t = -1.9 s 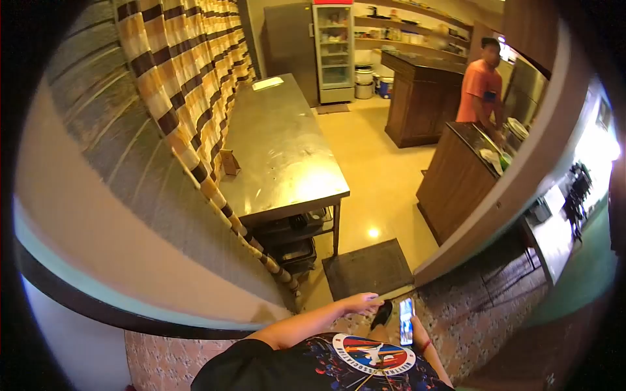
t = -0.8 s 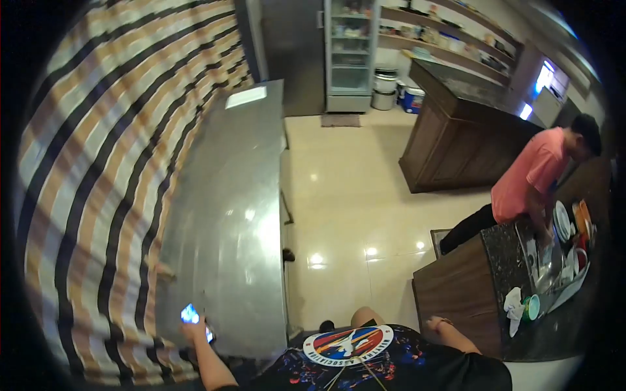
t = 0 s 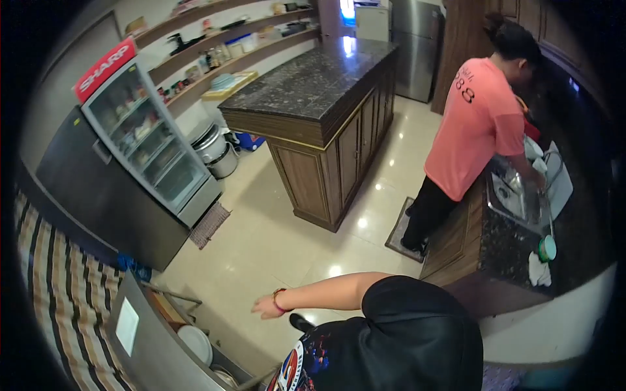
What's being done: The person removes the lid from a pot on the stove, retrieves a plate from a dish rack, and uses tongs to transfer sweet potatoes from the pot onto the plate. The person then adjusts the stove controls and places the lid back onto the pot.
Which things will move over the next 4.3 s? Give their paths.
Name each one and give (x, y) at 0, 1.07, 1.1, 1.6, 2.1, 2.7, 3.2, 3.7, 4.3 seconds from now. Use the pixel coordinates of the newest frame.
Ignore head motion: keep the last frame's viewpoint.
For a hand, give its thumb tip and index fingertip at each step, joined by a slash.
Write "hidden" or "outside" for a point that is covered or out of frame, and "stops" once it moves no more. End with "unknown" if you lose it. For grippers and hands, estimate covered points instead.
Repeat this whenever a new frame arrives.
left hand: (252, 371)/(243, 373) (195, 203)/(193, 208) (195, 201)/(193, 205) (217, 125)/(217, 128) (243, 117)/(244, 118) (287, 84)/(287, 85) (289, 76)/(289, 78) (329, 45)/(328, 47) (339, 44)/(340, 47)
right hand: (266, 318)/(256, 312) (256, 89)/(260, 83) (259, 89)/(263, 83) (265, 87)/(269, 83) (268, 59)/(271, 57) (308, 34)/(309, 32) (332, 36)/(332, 35) (344, 45)/(346, 47) (359, 49)/(359, 50)

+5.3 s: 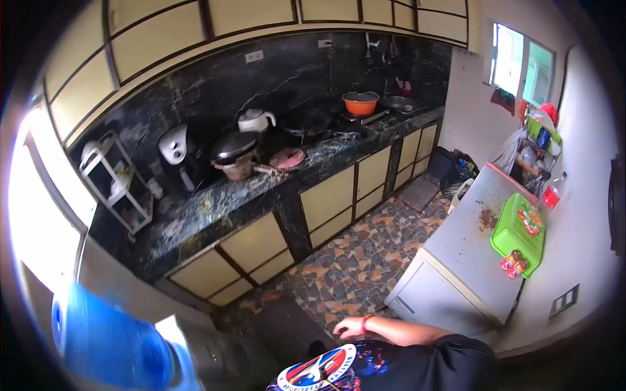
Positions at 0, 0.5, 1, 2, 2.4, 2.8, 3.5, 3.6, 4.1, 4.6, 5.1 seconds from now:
glass pot lid with black handle: (360, 96) (360, 96) (360, 96) (362, 81) (388, 84) (400, 106) (404, 109) (403, 109) (402, 112) stops
left hand: (257, 352)/(260, 356) (308, 209)/(310, 210) (344, 158)/(347, 157) (364, 115)/(363, 113) (357, 116)/(355, 117) (354, 95)/(353, 93) (351, 110)/(350, 112) (351, 108)/(350, 110) (350, 88)/(347, 88) (346, 97)/(345, 99) (352, 102)/(351, 105)
right hand: (341, 339)/(334, 334) (396, 214)/(393, 211) (382, 110)/(379, 110) (370, 77)/(366, 73) (392, 82)/(389, 77) (404, 103)/(400, 98) (408, 106)/(404, 100) (408, 105)/(404, 99) (406, 106)/(403, 101) (405, 109)/(402, 103) (391, 88)/(390, 88)

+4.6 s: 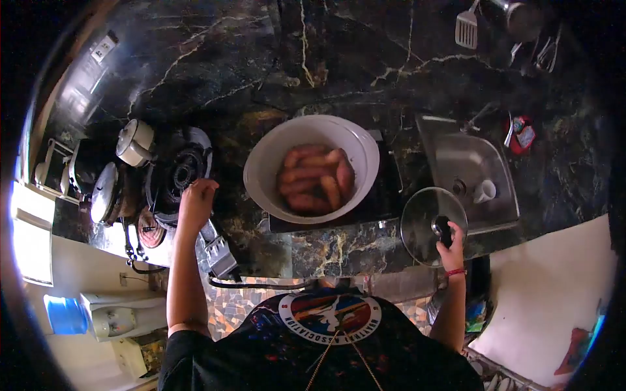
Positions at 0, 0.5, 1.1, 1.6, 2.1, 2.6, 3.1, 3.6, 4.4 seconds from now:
left hand: (212, 187)/(214, 186) (208, 222)/(209, 221) (186, 279)/(189, 277) (186, 272)/(189, 271) (223, 261)/(225, 262) (329, 302)/(327, 298) (460, 371)/(457, 367) (482, 380)/(480, 374) (481, 375)/(479, 371)
right hand: (440, 244)/(450, 223) (443, 189)/(446, 178) outside (181, 104)/(176, 96) (193, 239)/(187, 233) (519, 382)/(528, 362) unknown

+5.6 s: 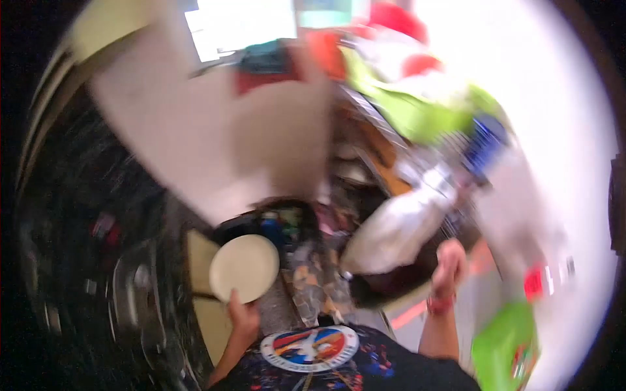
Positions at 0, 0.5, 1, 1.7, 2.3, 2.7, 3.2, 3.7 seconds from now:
cream round plate: (245, 268) (180, 339) outside (142, 390) (175, 344) (240, 303) (259, 284) (268, 286)
white cloth: (396, 227) (396, 227) (396, 227) (396, 227) (394, 228) (384, 225) (390, 228) (390, 228)
left hand: (233, 289)/(241, 280) (167, 374)/(178, 360) outside outside/(143, 390) (159, 347)/(169, 336) (201, 310)/(214, 298) (216, 291)/(232, 279) (225, 293)/(240, 281)
right hand: (452, 250)/(446, 261) (226, 275)/(238, 280) (111, 341)/(111, 342) (129, 307)/(126, 306) (405, 237)/(424, 239) (390, 253)/(389, 248) (474, 212)/(475, 211) (464, 211)/(469, 214)

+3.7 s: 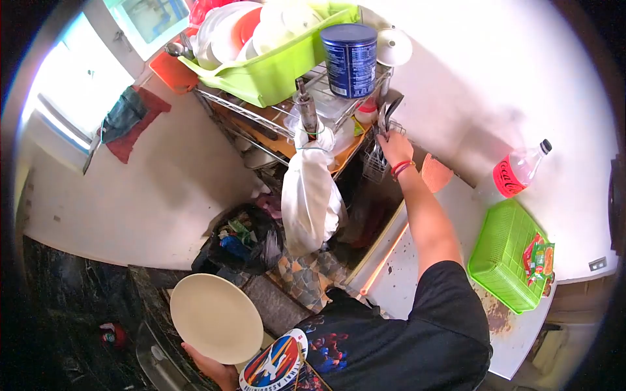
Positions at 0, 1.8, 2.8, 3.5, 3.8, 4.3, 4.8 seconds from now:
cream round plate: (216, 319) outside outside outside outside outside outside
metal tongs: (381, 125) outside outside outside outside outside outside
left hand: (184, 344)/(194, 326) outside outside outside outside outside outside
right hand: (379, 138)/(389, 137) outside outside outside outside outside outside

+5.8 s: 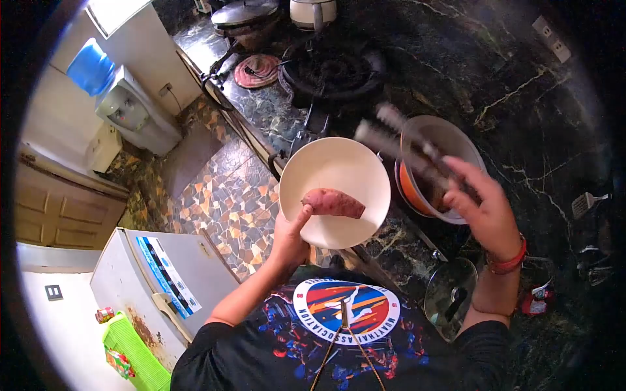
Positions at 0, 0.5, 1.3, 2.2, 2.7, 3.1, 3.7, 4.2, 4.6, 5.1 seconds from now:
cream round plate: (335, 193) (345, 198) (343, 201) (345, 191) (339, 215) (344, 217) (348, 212) stops
metal tongs: (416, 153) (324, 184) (319, 190) (378, 211) (461, 191) (460, 194) (476, 184) (483, 181) (481, 192) (459, 161)
reddish sweet potato: (333, 203) (334, 209) (333, 211) (344, 202) (435, 166) (435, 180) (426, 184) stops
left hand: (309, 208)/(309, 194) (322, 215)/(321, 203) (326, 215)/(321, 208) (322, 198)/(320, 191) (313, 205)/(314, 209) (323, 212)/(323, 212) (325, 216)/(328, 214) (314, 211)/(321, 216) (313, 211)/(323, 218) (304, 211)/(316, 218)
right hand: (443, 200)/(445, 172) (346, 217)/(351, 185) (339, 218)/(342, 193) (398, 229)/(404, 209) (479, 210)/(479, 202) (469, 207)/(475, 201) (484, 202)/(492, 192) (495, 194)/(500, 187) (490, 193)/(502, 200) (470, 172)/(475, 162)

